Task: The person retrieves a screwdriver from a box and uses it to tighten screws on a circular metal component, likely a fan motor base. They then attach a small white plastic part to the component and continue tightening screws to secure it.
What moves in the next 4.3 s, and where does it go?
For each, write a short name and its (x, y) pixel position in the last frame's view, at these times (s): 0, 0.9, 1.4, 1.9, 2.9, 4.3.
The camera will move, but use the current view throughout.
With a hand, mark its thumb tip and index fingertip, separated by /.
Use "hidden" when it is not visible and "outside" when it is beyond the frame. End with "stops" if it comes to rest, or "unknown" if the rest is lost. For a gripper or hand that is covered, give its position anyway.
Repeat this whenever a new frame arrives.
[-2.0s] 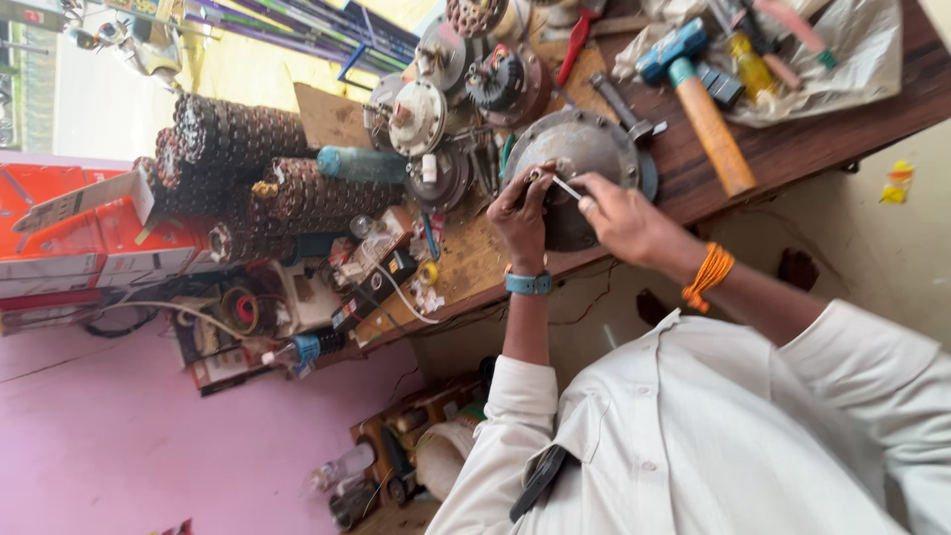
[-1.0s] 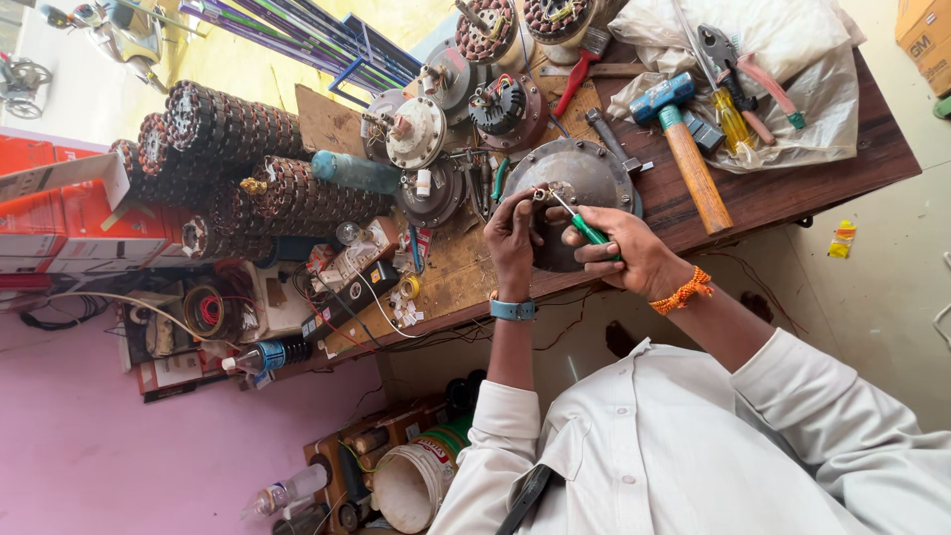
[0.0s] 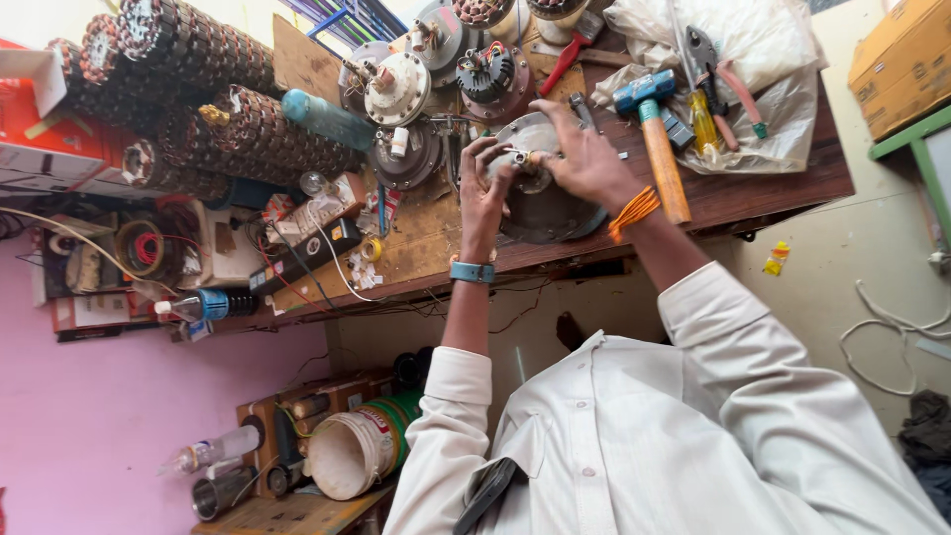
green-handled screwdriver: (579, 165) (619, 156) (573, 192) (563, 194) (532, 198) (548, 201)
left hand: (508, 160)/(489, 132) (513, 165)/(505, 143) (510, 177)/(513, 164) (502, 175)/(505, 163) stops
right hand: (536, 160)/(541, 104) (630, 147)/(618, 141) (566, 200)/(564, 181) (556, 203)/(555, 183) (536, 221)/(545, 206) (544, 200)/(541, 186)

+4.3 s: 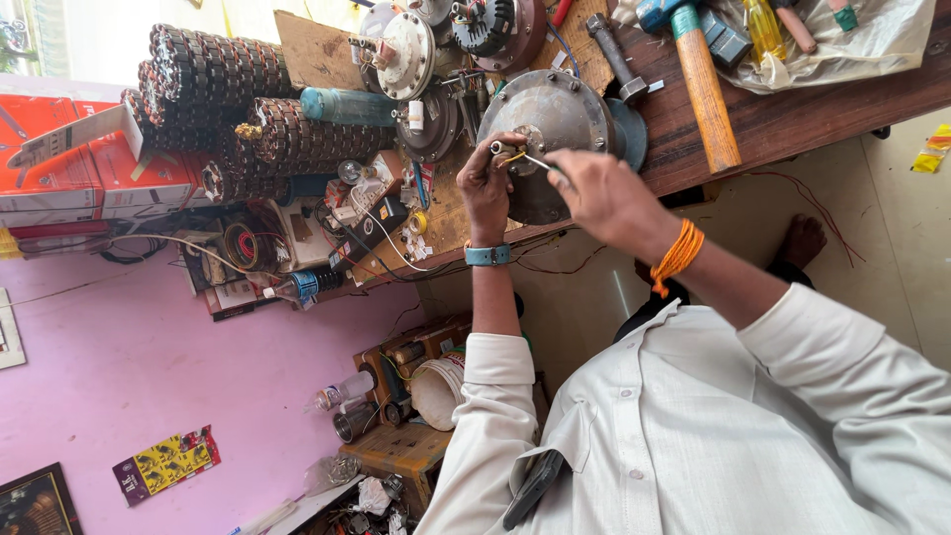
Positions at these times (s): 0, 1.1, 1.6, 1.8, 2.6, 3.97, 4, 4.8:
green-handled screwdriver: (554, 171) (545, 164) (543, 192) (547, 173) (547, 194) (592, 63) (597, 63) (581, 143)
left hand: (506, 148)/(514, 133) (505, 151)/(517, 144) (510, 150)/(516, 140) (513, 151)/(515, 138) (518, 152)/(512, 138) (499, 128)/(507, 128) (496, 135)/(506, 132) (514, 151)/(514, 134)
right hand: (548, 172)/(546, 153) (554, 174)/(553, 159) (554, 185)/(527, 183) (549, 184)/(544, 161) (559, 182)/(534, 182) (577, 59)/(590, 22) (586, 54)/(597, 28) (571, 153)/(566, 139)

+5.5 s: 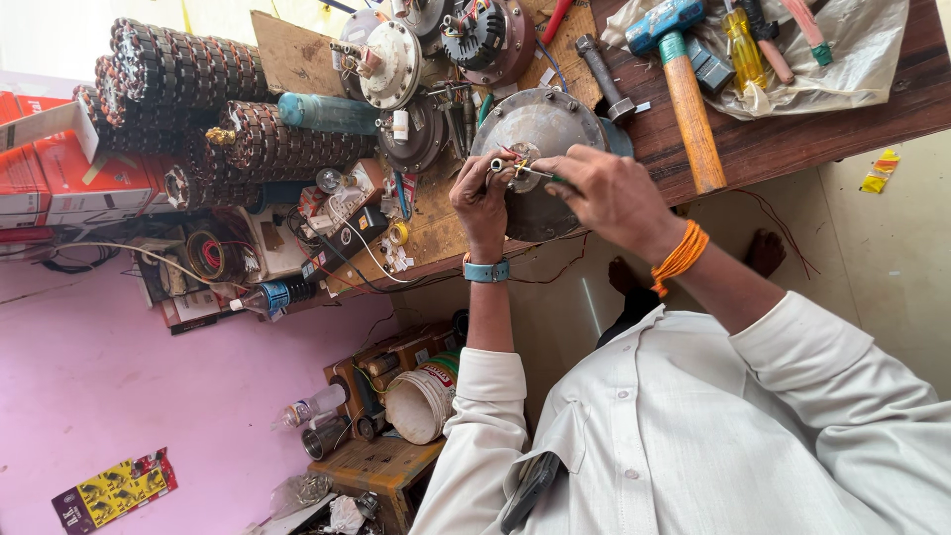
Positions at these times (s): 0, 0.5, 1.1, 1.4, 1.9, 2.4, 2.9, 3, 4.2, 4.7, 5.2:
green-handled screwdriver: (550, 177) (560, 158) (545, 203) (546, 191) (545, 202) (571, 160) (610, 109) (620, 96) (706, 17) (773, 142) (776, 195)
large round gray fan motor: (539, 162) (538, 161) (541, 160) (543, 160) (543, 160) (551, 158) (567, 139) (567, 137) (572, 149) stops
left hand: (512, 164)/(507, 152) (511, 163)/(511, 149) (511, 162)/(509, 149) (511, 172)/(514, 148) (520, 167)/(508, 151) (521, 158)/(513, 126) (551, 119)/(537, 116) (554, 105)/(542, 106) (547, 97)/(548, 51) (549, 124)/(576, 99) (557, 116)/(567, 105)
right hand: (552, 191)/(537, 162) (552, 174)/(536, 157) (550, 189)/(523, 196) (541, 192)/(534, 175) (532, 210)/(523, 202) (563, 175)/(562, 137) (590, 97)/(606, 48) (601, 82)/(620, 49) outside (776, 127)/(755, 115) (772, 181)/(757, 167)

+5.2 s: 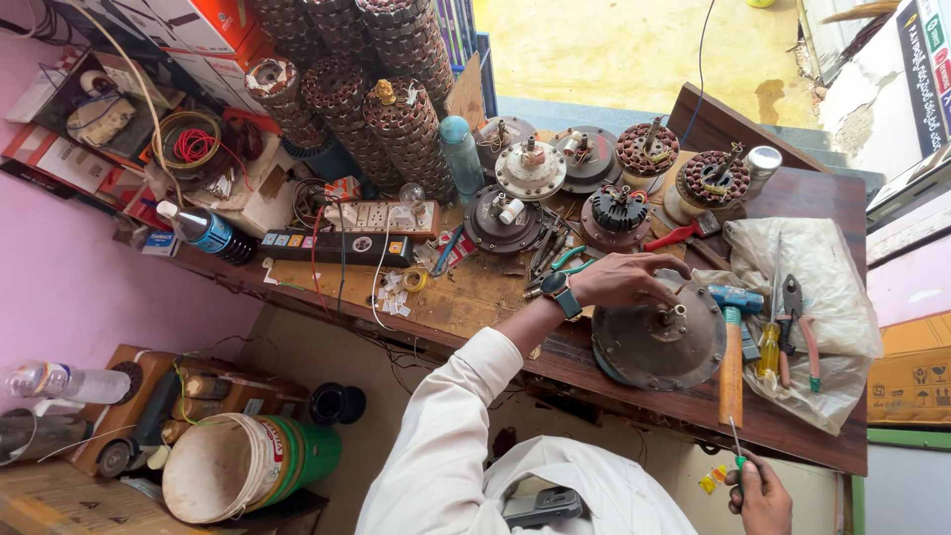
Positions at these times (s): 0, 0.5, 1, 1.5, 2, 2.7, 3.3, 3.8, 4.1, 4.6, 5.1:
green-handled screwdriver: (740, 461) (744, 504) (748, 526) (756, 513) (744, 532) outside (700, 509) (686, 516) outside (696, 531) (692, 508)
small white plastic connector: hidden hidden hidden hidden (421, 259) (445, 251) (431, 345) hidden hidden hidden hidden
left hand: (661, 309)/(675, 308) (652, 316)/(660, 307) (630, 312)/(633, 302) (632, 304)/(621, 295) (430, 259)/(423, 266) (438, 231)/(441, 238) (425, 302)/(429, 316) (455, 288)/(457, 281) (461, 258)/(466, 254) (427, 306)/(431, 307) (490, 356)/(492, 353)
right hand: (745, 449)/(732, 433) (746, 512)/(743, 500) (749, 530)/(749, 516) (755, 515)/(751, 506) (742, 486)/(740, 485) outside (693, 514)/(693, 523) (677, 526)/(673, 532) outside outside (685, 519)/(683, 525)

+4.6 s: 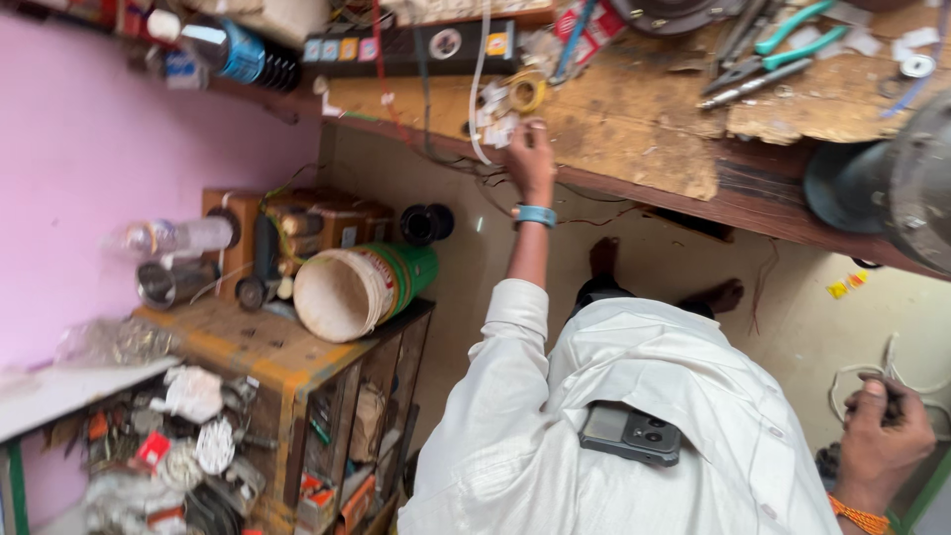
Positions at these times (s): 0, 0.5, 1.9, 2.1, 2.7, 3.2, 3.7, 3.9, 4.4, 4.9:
green-handled screwdriver: (887, 380) (888, 357) (890, 378) (895, 409) (828, 498) outside outside outside (796, 507) (845, 458)
small white plastic connector: hidden hidden hidden hidden hidden hidden hidden hidden (728, 358) (756, 412)
left hand: (536, 114)/(541, 114) (626, 178)/(628, 173) (614, 51)/(610, 29) (619, 45)/(607, 36) (684, 290)/(676, 288) (665, 265)/(657, 256) (704, 189)/(697, 184) (704, 182)/(694, 178) (773, 339)/(763, 346) (805, 392)/(798, 400)
right hand: (871, 388)/(864, 392) (875, 368)/(868, 372) (875, 385)/(870, 389) (878, 414)/(869, 413) (818, 489)/(817, 479) outside outside outside (790, 485)/(791, 478) (839, 439)/(858, 439)

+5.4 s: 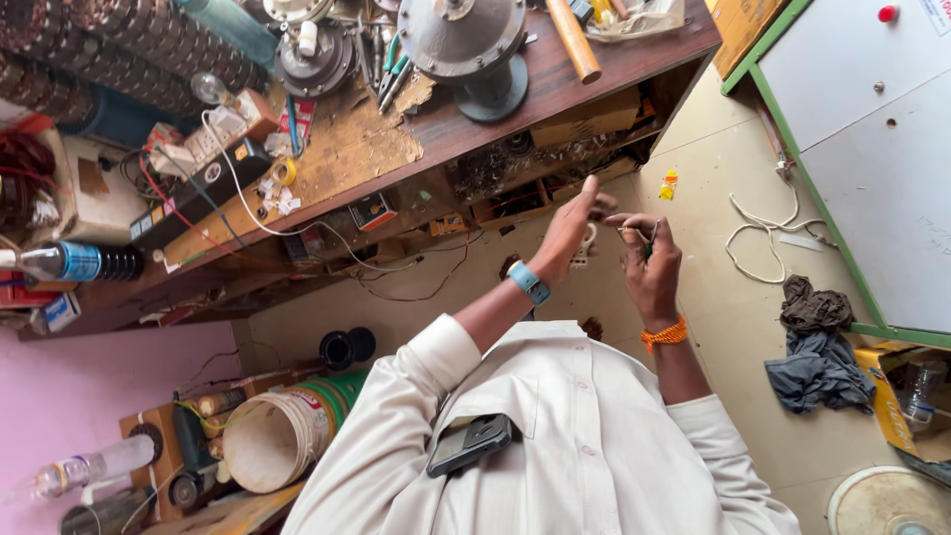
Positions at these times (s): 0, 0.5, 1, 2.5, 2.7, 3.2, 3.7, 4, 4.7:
green-handled screwdriver: (646, 244) (681, 251) (711, 260) (668, 202) (624, 150) (554, 109) (531, 35) (554, 19) (653, 163)
small white plastic connector: (585, 242) (645, 237) (659, 229) (626, 180) (576, 132) (498, 104) (480, 29) stops
left hand: (590, 185)/(611, 208) (620, 176)/(649, 174) (666, 248)/(678, 208) (616, 206)/(620, 158) (575, 154)/(571, 111) (489, 119)/(485, 83) (476, 48)/(458, 15) (473, 46)/(455, 18) (469, 51)/(462, 3)
right hand: (624, 227)/(625, 227) (670, 227)/(675, 227) (703, 229)/(707, 226) (626, 188)/(641, 173) (581, 134)/(599, 123) (518, 102)/(521, 93) (499, 35)/(495, 19) (537, 19)/(522, 13) (653, 137)/(657, 133)

